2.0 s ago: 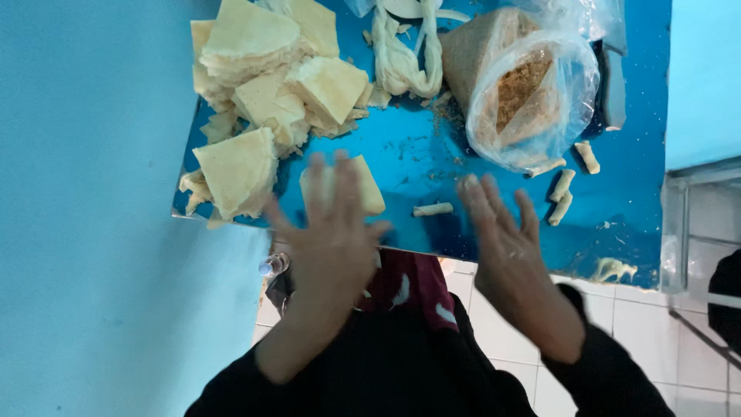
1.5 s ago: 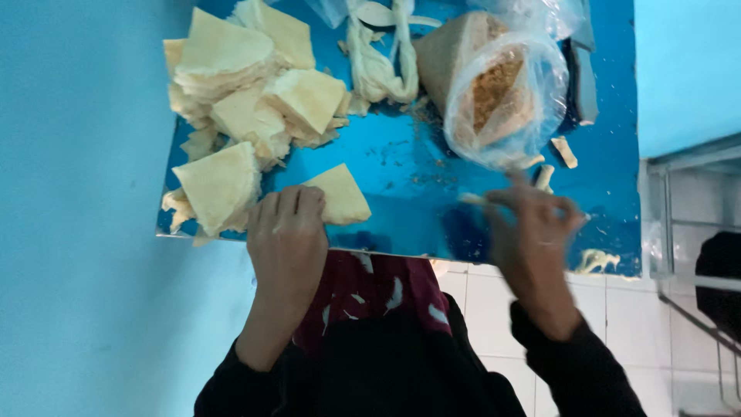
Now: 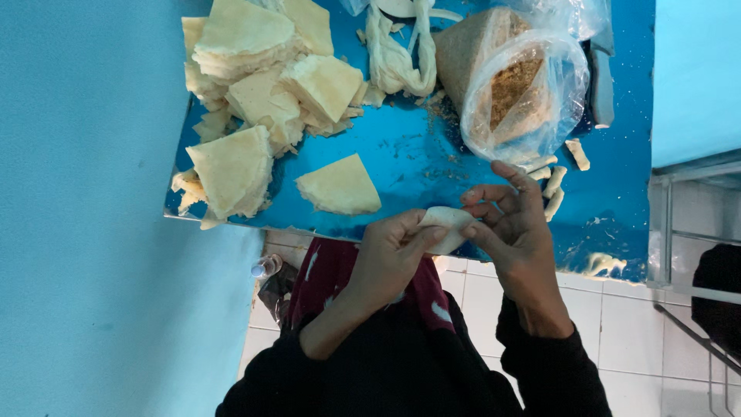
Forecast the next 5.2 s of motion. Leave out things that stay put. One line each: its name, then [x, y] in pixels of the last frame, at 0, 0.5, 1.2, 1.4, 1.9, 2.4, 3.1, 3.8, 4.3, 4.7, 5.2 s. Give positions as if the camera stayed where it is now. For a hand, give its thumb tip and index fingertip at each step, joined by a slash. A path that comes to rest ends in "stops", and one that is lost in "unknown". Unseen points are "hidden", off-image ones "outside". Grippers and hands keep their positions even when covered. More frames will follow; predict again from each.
left hand: [440, 231]/[448, 227] [434, 225]/[439, 221] [419, 222]/[437, 211] [431, 226]/[440, 222] [440, 232]/[445, 226] [404, 260]/[412, 241] [404, 260]/[422, 240] [410, 256]/[424, 240] [413, 254]/[424, 240] [417, 245]/[406, 227] [416, 241]/[407, 237]
right hand: [468, 227]/[498, 167] [480, 226]/[507, 174] [473, 235]/[508, 178] [494, 220]/[533, 168] [468, 231]/[492, 172] [592, 287]/[566, 245] [509, 250]/[463, 220] [509, 265]/[464, 241] [488, 98]/[513, 56] [516, 124]/[550, 87] [468, 254]/[447, 215]

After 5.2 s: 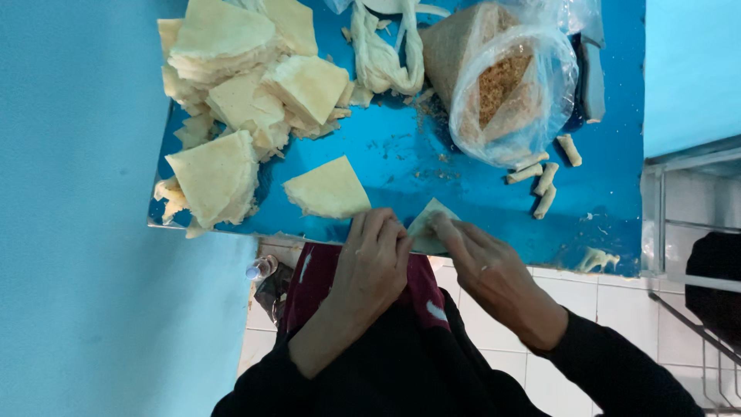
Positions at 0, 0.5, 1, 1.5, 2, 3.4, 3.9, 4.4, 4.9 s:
thin pastry wrapper: [432, 227] [434, 229] [440, 227] [435, 221] [432, 217] [435, 227] [438, 206] [544, 176] [544, 176]
left hand: [409, 241]/[400, 236] [413, 240]/[406, 232] [424, 257]/[427, 235] [418, 249]/[428, 232] [422, 245]/[427, 228] [415, 272]/[416, 231] [330, 195]/[311, 158] [307, 193]/[314, 163] [330, 227]/[338, 198]
right hand: [462, 251]/[441, 213] [473, 247]/[447, 201] [481, 237]/[469, 193] [463, 252]/[451, 204] [448, 231]/[443, 185] [463, 264]/[448, 230] [444, 214]/[450, 176] [363, 219]/[365, 182] [366, 183]/[370, 140]

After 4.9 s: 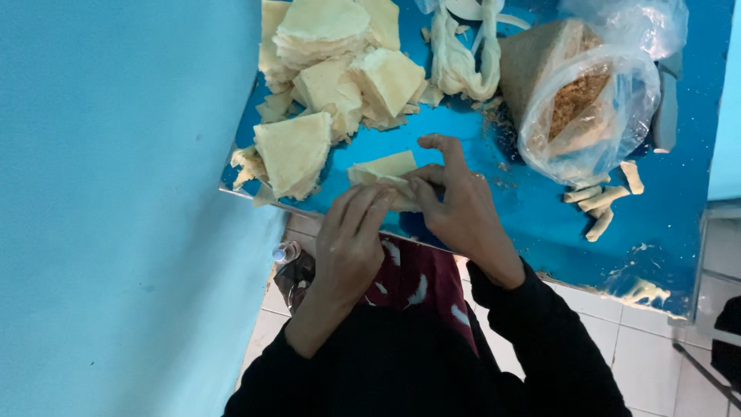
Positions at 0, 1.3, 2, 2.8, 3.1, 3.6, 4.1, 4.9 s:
thin pastry wrapper: [389, 180] [513, 159] [479, 238] [479, 238] [479, 238] [479, 238] [479, 238] [485, 241]
left hand: [372, 220]/[385, 193] [376, 224]/[391, 199] [445, 269]/[454, 254] [452, 270]/[460, 260] [461, 268]/[464, 265] [435, 236]/[429, 224] [447, 237]/[440, 235] [456, 249]/[456, 242]
right hand: [413, 182]/[424, 140] [543, 141]/[565, 109] [649, 336]/[623, 291] [526, 258]/[502, 220] [581, 212]/[558, 185] [515, 124]/[544, 87] [481, 234]/[500, 208] [512, 261]/[521, 224]

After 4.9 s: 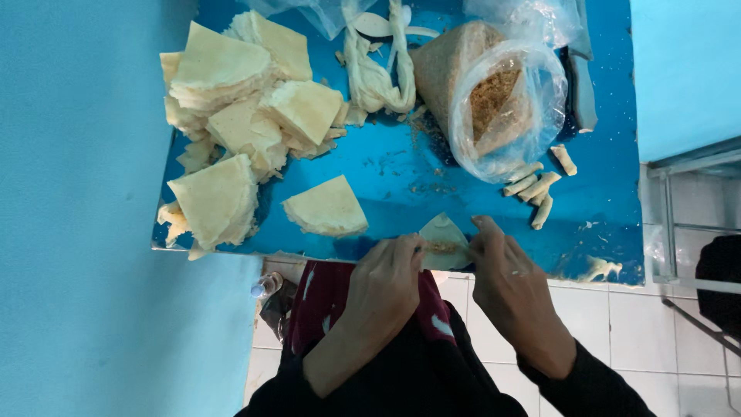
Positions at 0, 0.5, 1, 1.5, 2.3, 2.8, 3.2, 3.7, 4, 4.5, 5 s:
thin pastry wrapper: [443, 244] [449, 243] [443, 237] [445, 238] [442, 234] [439, 234] [440, 232] [438, 226] [436, 249] [441, 235] [524, 187]
left hand: [421, 256]/[419, 250] [416, 277]/[437, 250] [421, 271]/[434, 251] [425, 267]/[432, 251] [427, 261]/[434, 244] [423, 275]/[431, 253] [427, 243]/[430, 241] [419, 255]/[421, 243] [412, 279]/[415, 262] [446, 259]/[421, 189] [318, 241]/[308, 211]
right hand: [478, 257]/[478, 220] [487, 259]/[481, 215] [479, 257]/[457, 210] [477, 261]/[463, 217] [451, 272]/[458, 219] [457, 265]/[454, 232] [453, 248]/[455, 200] [460, 247]/[454, 213] [461, 266]/[462, 230] [490, 271]/[462, 213] [539, 200]/[540, 167]

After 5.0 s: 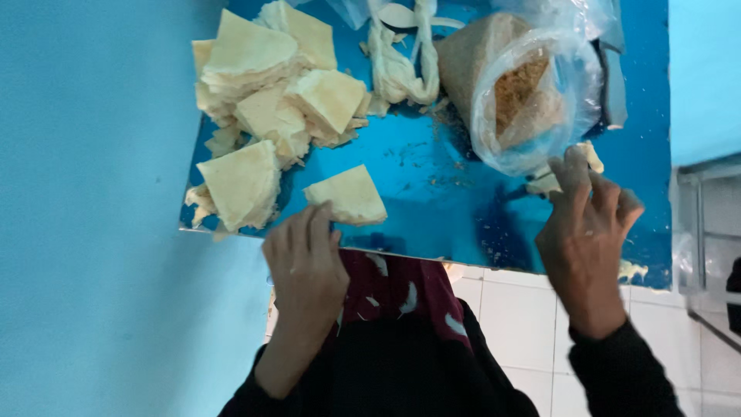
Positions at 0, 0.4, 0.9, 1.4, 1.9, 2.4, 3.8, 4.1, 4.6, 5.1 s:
thin pastry wrapper: hidden [338, 193] [353, 195] [422, 173] [437, 220] [442, 228] [442, 235] stops
left hand: [335, 231]/[326, 201] [346, 243]/[345, 216] [339, 252]/[343, 216] [350, 238]/[352, 197] [431, 243]/[429, 206] [429, 244]/[429, 213] [420, 269]/[422, 240] [403, 270]/[404, 248] [410, 268]/[424, 250] [415, 264]/[424, 250]
right hand: [561, 199]/[563, 164] [362, 200]/[356, 154] [377, 193]/[384, 138] [450, 160]/[461, 124] [449, 240]/[471, 199] [461, 233]/[480, 200] [638, 314]/[611, 269] [614, 326]/[590, 276] [489, 249]/[448, 221] [507, 271]/[457, 246]

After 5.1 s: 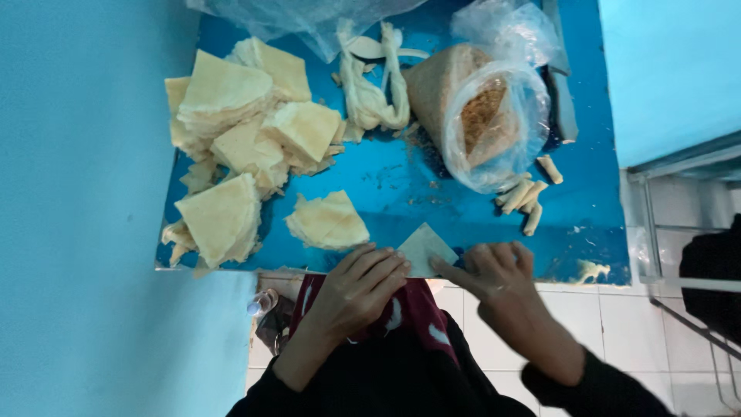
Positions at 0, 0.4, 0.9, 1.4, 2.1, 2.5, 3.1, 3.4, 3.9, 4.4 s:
left hand: [398, 281]/[405, 266] [403, 279]/[404, 263] [399, 269]/[388, 253] [397, 266]/[390, 259] [407, 266]/[404, 256] [419, 278]/[423, 258] [410, 260]/[417, 246] [411, 277]/[416, 259] [418, 238]/[405, 229] [410, 279]/[409, 272]
right hand: [485, 279]/[437, 260] [475, 132]/[483, 90] [475, 106]/[491, 75] [430, 264]/[423, 236] [467, 257]/[462, 210] [473, 266]/[464, 214] [435, 254]/[428, 200] [449, 262]/[442, 229] [434, 248]/[431, 204] [448, 265]/[448, 227]

